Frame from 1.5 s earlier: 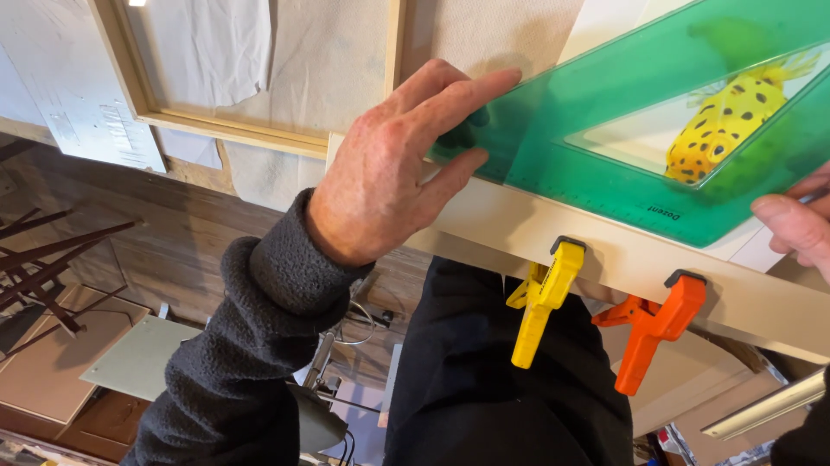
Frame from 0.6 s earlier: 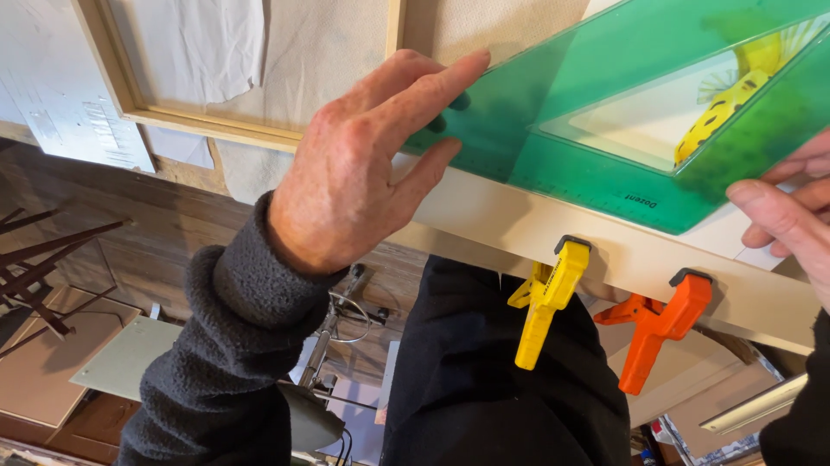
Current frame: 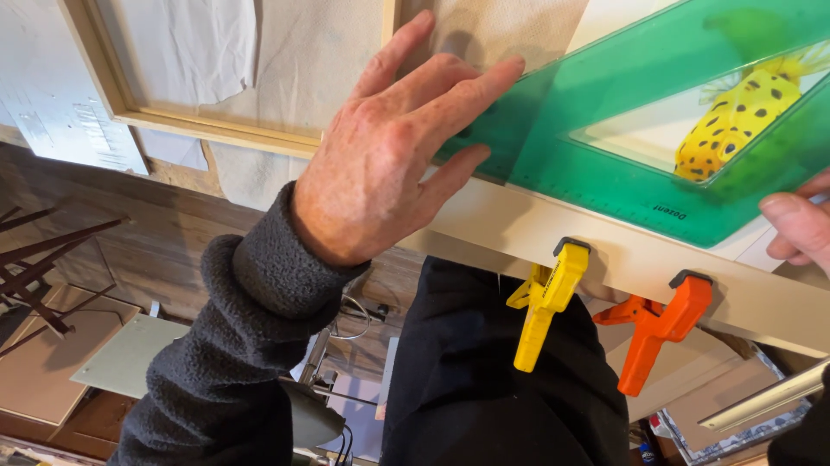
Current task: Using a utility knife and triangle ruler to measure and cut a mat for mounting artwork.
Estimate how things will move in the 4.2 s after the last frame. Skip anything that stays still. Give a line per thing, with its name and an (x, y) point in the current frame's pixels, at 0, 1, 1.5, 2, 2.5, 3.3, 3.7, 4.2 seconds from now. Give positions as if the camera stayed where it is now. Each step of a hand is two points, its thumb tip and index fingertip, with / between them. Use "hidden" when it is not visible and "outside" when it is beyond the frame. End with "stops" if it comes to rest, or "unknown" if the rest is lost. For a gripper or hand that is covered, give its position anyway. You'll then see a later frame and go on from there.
green triangle ruler: (667, 116) (667, 126) (669, 128) stops
left hand: (468, 153)/(516, 69) (472, 165)/(518, 80) stops
right hand: (776, 205)/(788, 194) (774, 212)/(789, 198) (778, 216)/(777, 202) (774, 218)/(786, 210) (778, 219)/(780, 206) (775, 218)/(780, 196) (778, 219)/(772, 200) (776, 220)/(778, 207)

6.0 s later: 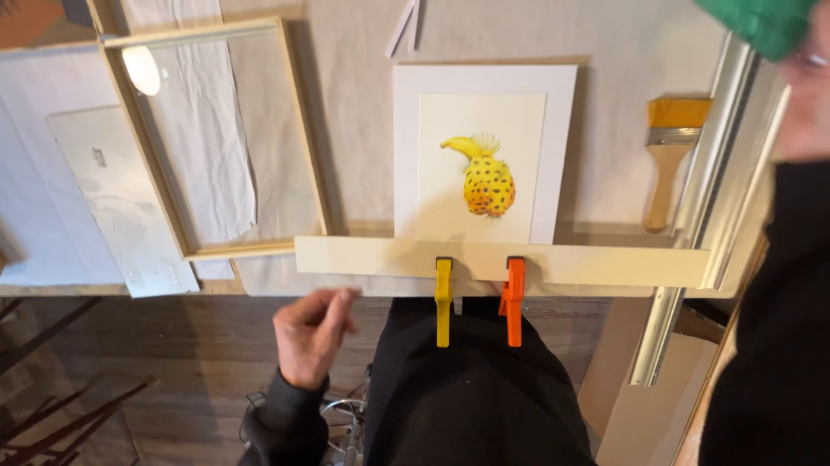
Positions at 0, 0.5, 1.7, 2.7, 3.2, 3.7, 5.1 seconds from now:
green triangle ruler: (759, 21) outside (516, 9) (516, 9) (516, 9) hidden hidden
yellow and black utility knife: hidden hidden (751, 151) (829, 178) (698, 237) (585, 289) (170, 328)
left hand: (350, 293)/(358, 297) (350, 341)/(361, 338) (370, 440)/(378, 417) (276, 398)/(277, 382) (306, 404)/(304, 387) (257, 423)/(254, 409) (176, 342)/(149, 328)
right hand: (819, 4)/(773, 1) outside (758, 229)/(758, 208) (792, 203)/outside (746, 179)/(767, 189) (576, 246)/(575, 240) (190, 325)/(158, 311)

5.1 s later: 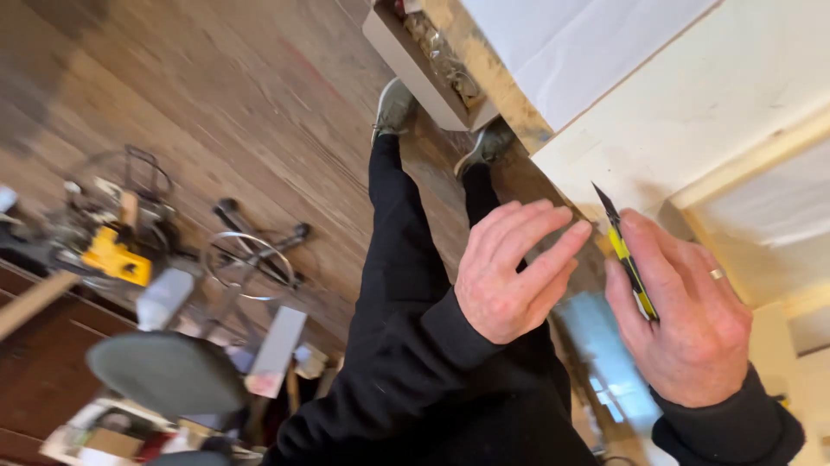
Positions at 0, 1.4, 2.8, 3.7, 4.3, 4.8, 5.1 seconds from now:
yellow and black utility knife: (629, 261) (559, 245) (558, 240) (555, 236) stops
left hand: (571, 264)/(584, 225) (549, 252)/(539, 210) (548, 249)/(540, 205) (551, 254)/(539, 206) (552, 252)/(540, 204) (553, 250)/(540, 199) (554, 248)/(541, 195)
right hand: (623, 261)/(632, 215) (563, 253)/(548, 201) (562, 250)/(549, 197) (562, 248)/(548, 198) (563, 247)/(551, 195) stops

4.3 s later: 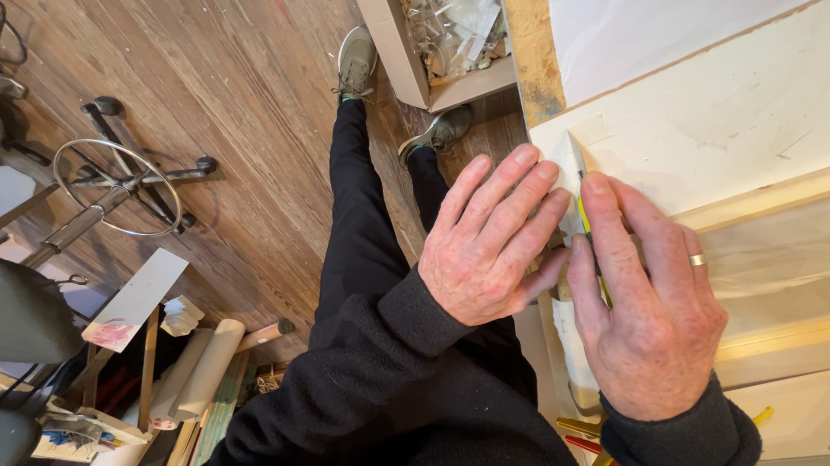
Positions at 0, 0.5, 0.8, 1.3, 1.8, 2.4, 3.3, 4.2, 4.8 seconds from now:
left hand: (566, 246)/(564, 188) (568, 243)/(564, 182) (568, 240)/(566, 176) (563, 242)/(563, 177) (565, 241)/(569, 174) (566, 248)/(568, 179) (561, 244)/(561, 178) (565, 236)/(558, 167) (545, 245)/(547, 168)

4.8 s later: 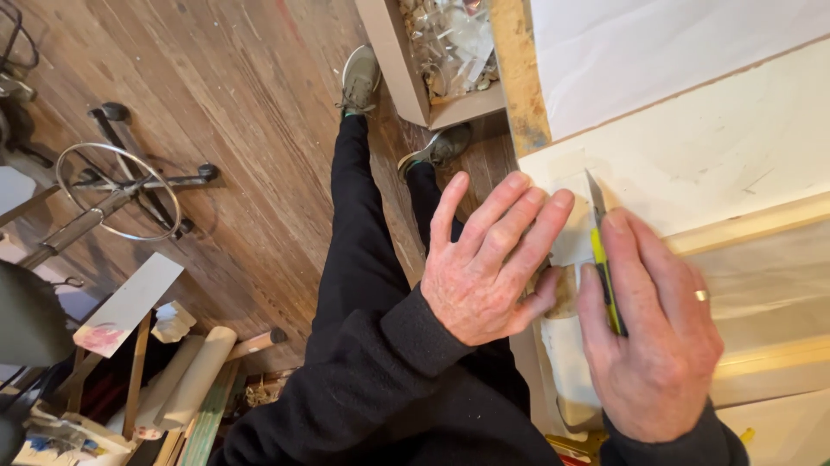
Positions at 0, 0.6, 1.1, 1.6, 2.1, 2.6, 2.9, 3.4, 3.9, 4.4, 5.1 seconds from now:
yellow and black utility knife: (602, 261) (578, 245) (579, 242) (579, 240) (582, 243) (584, 245) (594, 256) (579, 235) stops
left hand: (552, 267)/(564, 198) (553, 263)/(563, 195) (556, 260)/(567, 193) (557, 256)/(567, 187) (557, 256)/(561, 188) (558, 251)/(564, 180) (549, 251)/(563, 180) stops
right hand: (591, 276)/(610, 222) (575, 262)/(578, 204) (573, 259)/(580, 199) (579, 257)/(582, 196) (579, 263)/(588, 205) (581, 268)/(590, 208) (583, 275)/(601, 219) (571, 254)/(582, 196) (573, 251)/(581, 190) stops

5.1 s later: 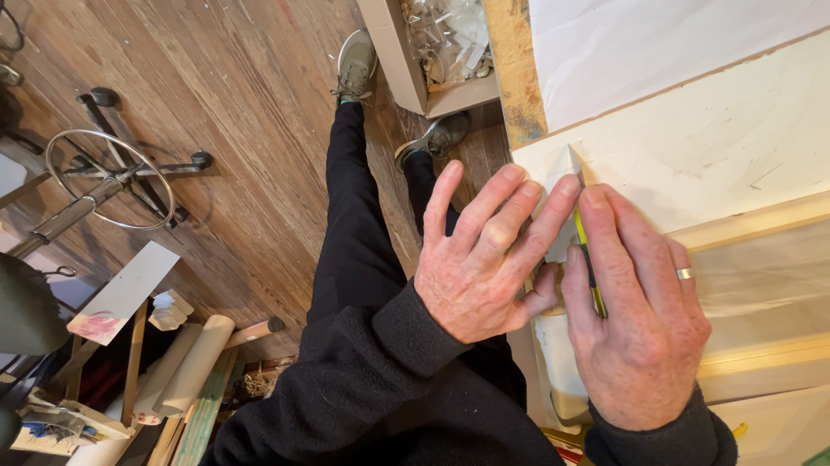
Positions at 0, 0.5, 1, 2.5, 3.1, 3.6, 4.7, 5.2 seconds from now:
yellow and black utility knife: (584, 243) (584, 244) (591, 247) (654, 267) (652, 268) (654, 267) (649, 265) (640, 268)
left hand: (554, 258)/(569, 189) (552, 259)/(555, 195) (551, 251)/(556, 188) (631, 260)/(713, 228) (639, 259)/(717, 229) (631, 257)/(716, 227) (657, 255)/(746, 215) (642, 244)/(736, 221)
right hand: (579, 262)/(586, 198) (579, 262)/(588, 201) (595, 271)/(598, 208) (624, 262)/(701, 236) (620, 267)/(695, 237) (623, 267)/(698, 234) (618, 267)/(693, 231) (611, 260)/(680, 238)

